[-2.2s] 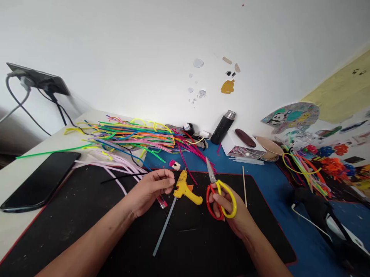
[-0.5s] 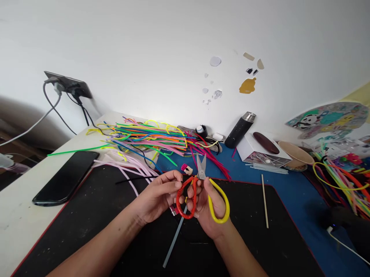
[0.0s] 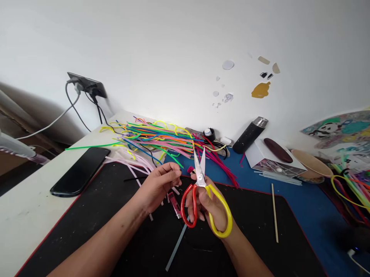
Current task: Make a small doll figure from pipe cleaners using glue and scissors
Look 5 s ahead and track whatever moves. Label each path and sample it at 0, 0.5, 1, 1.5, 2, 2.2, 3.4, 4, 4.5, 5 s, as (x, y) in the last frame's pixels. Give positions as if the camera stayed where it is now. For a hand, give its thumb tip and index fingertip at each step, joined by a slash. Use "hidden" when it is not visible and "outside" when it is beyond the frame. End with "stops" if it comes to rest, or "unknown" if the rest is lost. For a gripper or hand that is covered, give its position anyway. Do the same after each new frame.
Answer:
red and yellow scissors: (202, 189) (195, 196) (195, 199) (195, 200) (195, 200) (195, 199) (202, 196) (207, 190) (208, 192) (209, 192)
tiny black pipe cleaner piece: (183, 175) (181, 173) (182, 175) (182, 174) (183, 175) (184, 176) (187, 175) (195, 189) (196, 192) (197, 193)
left hand: (183, 172)/(179, 172) (182, 170)/(177, 172) (185, 174)/(179, 176) (185, 174)/(179, 175) (185, 174)/(180, 175) (186, 174)/(181, 175) (188, 174)/(182, 176) (198, 189)/(191, 189) (201, 193)/(194, 193) (201, 194)/(194, 194)
right hand: (201, 190)/(193, 182) (182, 203)/(181, 190) (182, 206)/(181, 195) (183, 206)/(182, 196) (184, 206)/(182, 198) (184, 205)/(183, 200) (189, 194)/(188, 195) (198, 186)/(196, 190) (194, 191)/(197, 193) (194, 192)/(197, 195)

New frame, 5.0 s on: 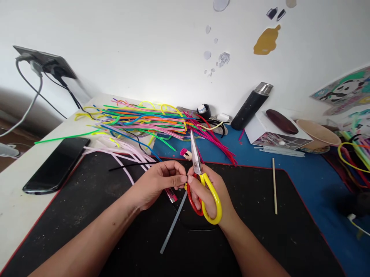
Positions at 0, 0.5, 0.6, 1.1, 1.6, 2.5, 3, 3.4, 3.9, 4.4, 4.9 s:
red and yellow scissors: (201, 175) (198, 175) (197, 174) (198, 171) (230, 172) (233, 181) stops
tiny black pipe cleaner piece: (187, 177) (185, 174) (185, 173) (183, 166) (180, 164) (181, 162) (183, 164) (183, 168) stops
left hand: (191, 178)/(185, 178) (190, 176)/(181, 176) (189, 173)/(181, 175) (184, 167)/(179, 167) (179, 165)/(178, 167) (180, 164)/(179, 167) (182, 164)/(182, 166) (186, 168)/(183, 173) (188, 169)/(186, 169) (190, 171)/(187, 172) (187, 167)/(180, 174)
right hand: (184, 177)/(189, 179) (181, 177)/(186, 175) (182, 177)/(185, 174) (184, 174)/(185, 168) (225, 175)/(228, 170) (187, 163)/(184, 163) (188, 167)/(184, 164) (188, 168)/(182, 170) (189, 167)/(187, 170) stops

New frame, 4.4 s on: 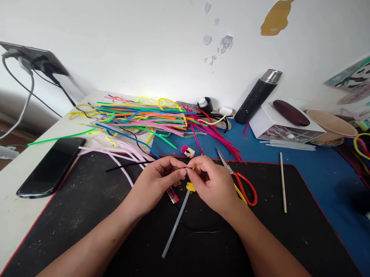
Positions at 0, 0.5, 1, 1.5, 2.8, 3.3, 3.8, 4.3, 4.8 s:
long black pipe cleaner: (132, 165) (132, 165) (132, 165) (132, 165) (132, 165) (136, 166) (139, 167) stops
tiny black pipe cleaner piece: (187, 168) (185, 167) (181, 163) (179, 161) (181, 163) hidden hidden hidden hidden
left hand: (190, 171)/(188, 171) (187, 167)/(181, 174) (183, 162)/(183, 164) (180, 158)/(184, 162) (184, 162)/(184, 167) (181, 168)/(182, 172) stops
right hand: (190, 168)/(189, 170) (189, 168)/(188, 170) (189, 168)/(187, 169) (191, 166)/(189, 169) (189, 169)/(181, 165) (197, 162)/(190, 159) (201, 159)/(194, 156) (197, 162)/(191, 159) (197, 162)/(190, 160)

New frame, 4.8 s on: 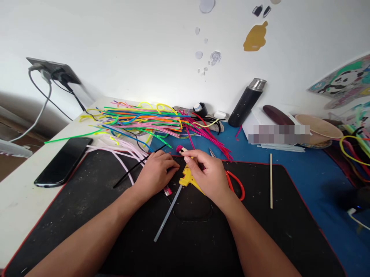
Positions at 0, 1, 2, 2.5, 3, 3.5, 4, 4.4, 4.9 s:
long black pipe cleaner: (139, 163) (140, 163) (140, 163) (140, 163) (125, 176) (152, 149) (156, 149) (155, 146) (165, 152)
left hand: (177, 167)/(178, 169) (177, 167)/(177, 170) (177, 168)/(176, 170) (177, 166)/(176, 168) (171, 156)/(170, 160) (159, 148)/(161, 145) (160, 150)/(159, 145) (159, 147)/(161, 147) (168, 154)/(171, 150)
right hand: (187, 158)/(182, 156) (185, 161)/(179, 158) (183, 162)/(178, 159) (184, 162)/(178, 159) (185, 160)/(180, 158) (194, 153)/(190, 152) (199, 149)/(194, 148) (194, 152)/(189, 151) (190, 153)/(186, 154)

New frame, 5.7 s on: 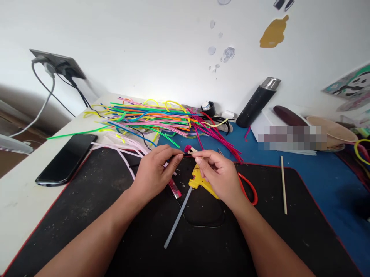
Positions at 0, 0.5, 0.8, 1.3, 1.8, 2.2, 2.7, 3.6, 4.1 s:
small pink and cream doll figure: (190, 150) (190, 150) (190, 150) (190, 150) (190, 150) (190, 150) (192, 151) (178, 137) (181, 140)
long black pipe cleaner: (176, 156) (178, 159) (178, 161) (165, 157) (122, 131) (162, 139) (183, 144) hidden hidden
left hand: (181, 156)/(184, 158) (185, 160)/(187, 161) (186, 163)/(188, 162) (180, 155)/(177, 153) (144, 132)/(143, 130) (175, 146)/(173, 145) (188, 152)/(191, 143) (178, 140)/(175, 136) (179, 142)/(178, 138)
right hand: (196, 158)/(192, 158) (195, 159)/(192, 161) (195, 161)/(193, 164) (206, 152)/(203, 154) (196, 164)/(194, 165) (198, 163)/(195, 164) (201, 160)/(198, 160) (192, 169)/(191, 170) (190, 167)/(191, 170)

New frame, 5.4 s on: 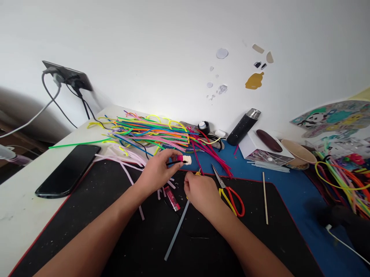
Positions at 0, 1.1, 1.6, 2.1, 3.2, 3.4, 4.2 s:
yellow glue gun: (197, 176) (196, 188) (194, 183) (184, 181) stops
small pink and cream doll figure: (184, 159) (184, 160) (182, 159) (182, 159) (181, 152) (176, 145) (175, 145)
red lighter: (172, 199) (172, 199) (172, 199) (172, 199) (167, 199) (148, 196) (143, 186)
left hand: (181, 162)/(182, 157) (181, 164)/(181, 159) (181, 161)/(180, 156) (181, 161)/(180, 156) (179, 156)/(178, 151) (173, 150)/(172, 143) (174, 148)/(170, 144)
right hand: (188, 181)/(188, 182) (203, 195)/(207, 182) (204, 194)/(203, 189) (198, 187)/(195, 179) (170, 210)/(172, 208) (150, 204)/(157, 200) (195, 193)/(195, 184)

